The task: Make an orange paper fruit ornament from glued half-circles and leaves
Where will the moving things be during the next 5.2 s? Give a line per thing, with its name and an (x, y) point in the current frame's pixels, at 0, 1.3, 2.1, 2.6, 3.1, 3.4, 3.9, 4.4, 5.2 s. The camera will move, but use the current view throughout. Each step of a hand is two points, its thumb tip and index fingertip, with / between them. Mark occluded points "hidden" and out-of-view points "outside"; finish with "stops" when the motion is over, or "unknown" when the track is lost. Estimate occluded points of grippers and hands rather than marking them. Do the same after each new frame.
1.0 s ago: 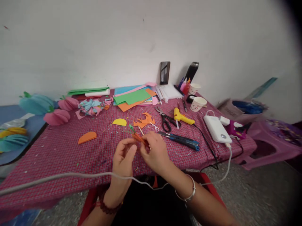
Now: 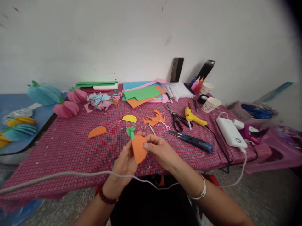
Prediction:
orange paper fruit ornament with green leaves: (138, 148) (144, 155) (150, 162) (150, 161) (151, 162) (151, 162) (148, 159) (151, 163) (146, 154)
yellow hot glue gun: (193, 117) (191, 113) (179, 152) (177, 152) (177, 152) (177, 152) (176, 156) (176, 150) (177, 161)
left hand: (126, 144)/(139, 136) (141, 151)/(147, 143) (146, 161)/(151, 152) (146, 162)/(151, 151) (147, 163)/(151, 151) (147, 162)/(151, 151) (145, 160)/(149, 147) (146, 164)/(151, 152) (143, 156)/(146, 144)
right hand: (143, 145)/(145, 146) (192, 118)/(191, 109) (180, 159)/(177, 145) (176, 158)/(175, 146) (177, 159)/(176, 148) (177, 159)/(176, 149) (178, 163)/(175, 153) (179, 155)/(176, 147) (178, 169)/(175, 158)

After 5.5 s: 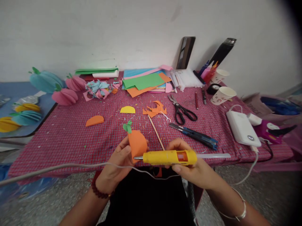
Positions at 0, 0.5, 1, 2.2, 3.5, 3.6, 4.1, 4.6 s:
orange paper fruit ornament with green leaves: (137, 144) (138, 144) (142, 152) (143, 157) (139, 149) (138, 147) (132, 139) (132, 141)
yellow hot glue gun: (170, 158) (170, 153) (173, 150) (176, 146) (173, 155) (172, 157) (167, 161) (188, 138)
left hand: (133, 146)/(137, 135) (134, 144)/(139, 135) (136, 152)/(144, 139) (137, 159)/(145, 148) (134, 151)/(141, 139) (134, 148)/(140, 137) (129, 138)/(130, 134) (127, 141)/(132, 133)
right hand: (171, 167)/(169, 153) (170, 162)/(170, 151) (172, 157)/(173, 147) (174, 153)/(176, 144) (173, 164)/(173, 153) (172, 167)/(173, 154) (171, 173)/(168, 154) (188, 144)/(183, 126)

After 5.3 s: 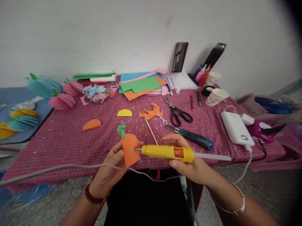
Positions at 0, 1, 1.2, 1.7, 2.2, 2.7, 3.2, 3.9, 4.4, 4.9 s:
orange paper fruit ornament with green leaves: (130, 148) (132, 151) (127, 148) (110, 140) (76, 147) (33, 152) (43, 156) (81, 134) (97, 138) (115, 143)
yellow hot glue gun: (168, 153) (170, 154) (170, 155) (169, 137) (180, 111) (183, 114) stops
small stack of orange paper half-circles: (92, 124) (92, 124) (92, 124) (92, 124) (92, 124) (92, 124) (87, 126) (101, 128) (145, 145) (145, 146)
left hand: (126, 150)/(133, 139) (127, 151)/(133, 142) (122, 149)/(128, 140) (109, 144)/(110, 135) (69, 150)/(75, 142) (17, 157)/(40, 143) (34, 155)/(45, 146) (75, 136)/(79, 128) (90, 138)/(96, 131) (109, 143)/(113, 137)
right hand: (168, 164)/(164, 142) (168, 165)/(166, 145) (168, 166)/(166, 146) (170, 145)/(166, 124) (179, 114)/(177, 108) (96, 125)/(92, 122) (92, 123)/(95, 126) (113, 127)/(121, 128) (154, 147)/(150, 148) (148, 149)/(150, 143)

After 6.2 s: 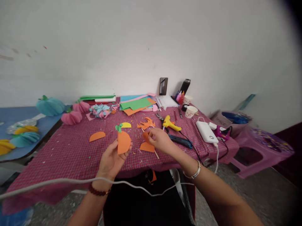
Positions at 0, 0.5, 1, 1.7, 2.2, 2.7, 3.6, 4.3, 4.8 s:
orange paper fruit ornament with green leaves: (124, 141) (135, 138) (137, 142) (134, 143) (135, 148) (135, 147) (138, 147) (144, 145) (143, 144)
folded orange paper half-circle: (147, 137) (148, 135) (150, 138) (152, 145) (155, 142) (157, 143) (157, 143) (150, 142) (150, 146)
left hand: (121, 140)/(124, 137) (133, 137)/(138, 134) (134, 142)/(138, 139) (129, 142)/(135, 139) (129, 146)/(134, 142) (130, 146)/(136, 142) (133, 146)/(137, 141) (139, 143)/(140, 140) (140, 141)/(141, 139)
right hand: (150, 136)/(150, 139) (149, 137)/(152, 140) (148, 140)/(151, 140) (152, 139)/(152, 144) (156, 135)/(156, 139) (156, 135)/(157, 140) (158, 137)/(157, 140) (153, 138)/(150, 138) (151, 140)/(147, 140)

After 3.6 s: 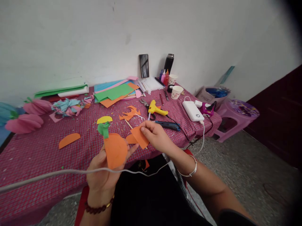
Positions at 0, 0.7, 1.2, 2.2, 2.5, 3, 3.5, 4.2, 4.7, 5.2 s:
orange paper fruit ornament with green leaves: (115, 149) (124, 142) (124, 140) (121, 144) (125, 148) (128, 148) (128, 148) (130, 148) stops
folded orange paper half-circle: (140, 137) (134, 136) (135, 139) (144, 132) (134, 150) stops
left hand: (107, 149)/(112, 141) (117, 142)/(118, 138) (119, 139)/(121, 135) (115, 143)/(118, 137) (121, 148)/(120, 138) (125, 150)/(125, 140) (126, 150)/(126, 140) (128, 149)/(128, 139) stops
right hand: (141, 129)/(140, 133) (137, 130)/(134, 130) (134, 133)/(131, 134) (145, 130)/(142, 129) (137, 147)/(135, 147) (138, 145)/(136, 146) (137, 145)/(135, 146) (135, 146)/(134, 146) stops

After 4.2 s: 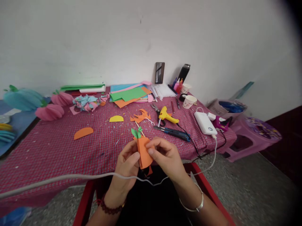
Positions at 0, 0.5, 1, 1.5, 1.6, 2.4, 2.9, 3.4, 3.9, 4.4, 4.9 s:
orange paper fruit ornament with green leaves: (143, 151) (143, 151) (143, 151) (143, 150) (143, 150) (144, 148) (130, 147) (101, 141) (122, 143) (129, 144) (132, 148)
yellow hot glue gun: (167, 116) (167, 116) (167, 116) (167, 116) (167, 116) (167, 116) (167, 116) (167, 116) (164, 115) (163, 124) (161, 143)
folded orange paper half-circle: (146, 152) (146, 151) (145, 151) (145, 151) (146, 151) (145, 149) (131, 148) (102, 142) (122, 144) (129, 145) (132, 149)
left hand: (140, 151)/(141, 141) (140, 151)/(141, 141) (141, 150)/(141, 141) (142, 151)/(142, 142) (141, 151)/(142, 142) (140, 147)/(142, 142) (124, 147)/(133, 141) (94, 144)/(105, 134) (115, 144)/(123, 139) (123, 145)/(126, 138) (127, 147)/(129, 140)
right hand: (148, 150)/(146, 149) (148, 149)/(145, 149) (147, 150)/(144, 150) (147, 150)/(144, 150) (147, 151)/(144, 150) (152, 142)/(150, 139) (163, 135)/(163, 131) (157, 142)/(158, 138) (169, 121)/(168, 113) unknown

